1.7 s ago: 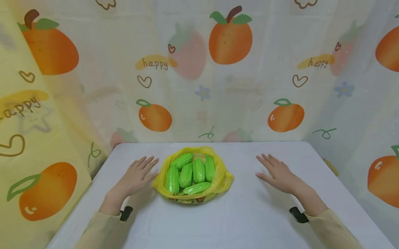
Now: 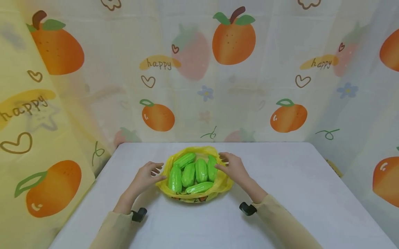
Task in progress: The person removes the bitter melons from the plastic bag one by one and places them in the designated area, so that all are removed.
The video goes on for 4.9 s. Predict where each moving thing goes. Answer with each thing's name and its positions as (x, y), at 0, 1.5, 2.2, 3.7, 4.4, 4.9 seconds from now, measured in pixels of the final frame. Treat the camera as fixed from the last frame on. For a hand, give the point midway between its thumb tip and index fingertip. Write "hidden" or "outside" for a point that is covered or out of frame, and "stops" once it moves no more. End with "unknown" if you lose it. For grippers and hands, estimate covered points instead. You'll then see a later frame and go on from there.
right hand: (213, 159) (212, 166) stops

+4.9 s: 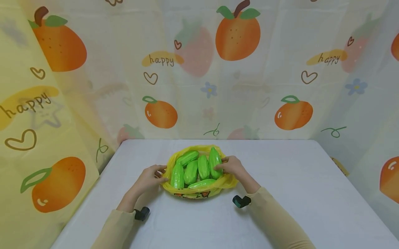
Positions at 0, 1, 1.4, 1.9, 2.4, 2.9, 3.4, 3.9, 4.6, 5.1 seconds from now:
green bitter melon: (215, 163) (217, 160) (221, 158) (229, 157) (235, 156) (243, 156) (249, 156) (255, 158) (259, 163) (260, 163)
right hand: (214, 164) (216, 159) (221, 158) (228, 157) (235, 157) (242, 157) (248, 158) (253, 159) (259, 164) (259, 164)

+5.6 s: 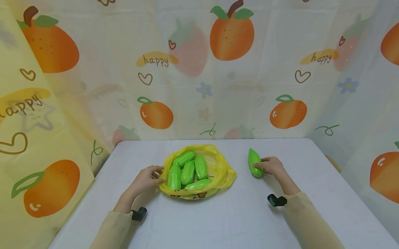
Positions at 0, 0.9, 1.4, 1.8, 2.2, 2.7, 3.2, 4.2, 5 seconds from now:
right hand: (254, 163) (255, 162) (256, 162) (260, 159) (260, 154) (250, 149) (237, 149) (215, 154) (203, 159)

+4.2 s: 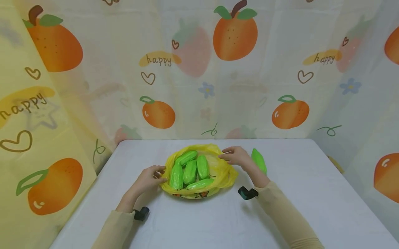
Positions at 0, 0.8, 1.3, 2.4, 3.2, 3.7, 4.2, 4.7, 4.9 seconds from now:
green bitter melon: (203, 167) (203, 167) (202, 167) (202, 167) (201, 166) (202, 164) (206, 160) (216, 154) (218, 153)
right hand: (217, 154) (205, 158) (201, 161) (200, 164) (200, 164) (200, 160) (204, 156) (213, 151) (216, 149)

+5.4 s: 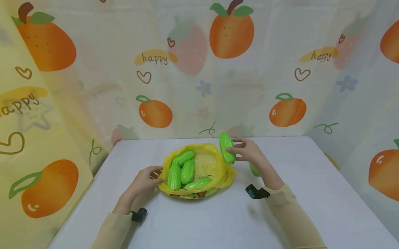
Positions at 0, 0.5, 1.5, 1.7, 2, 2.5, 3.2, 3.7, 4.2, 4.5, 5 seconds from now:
green bitter melon: (227, 148) (238, 145) (264, 144) (268, 145) (272, 148) (275, 152) (274, 159) (272, 161) stops
right hand: (225, 144) (237, 141) (262, 141) (265, 141) (270, 144) (272, 149) (272, 156) (270, 158) stops

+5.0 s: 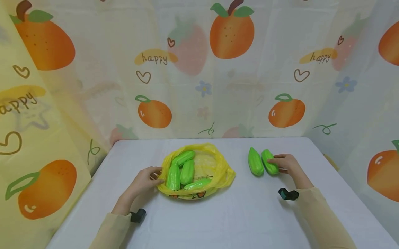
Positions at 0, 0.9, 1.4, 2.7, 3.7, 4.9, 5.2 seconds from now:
right hand: (267, 159) (268, 161) (268, 161) (270, 161) (274, 161) (261, 143) (254, 142)

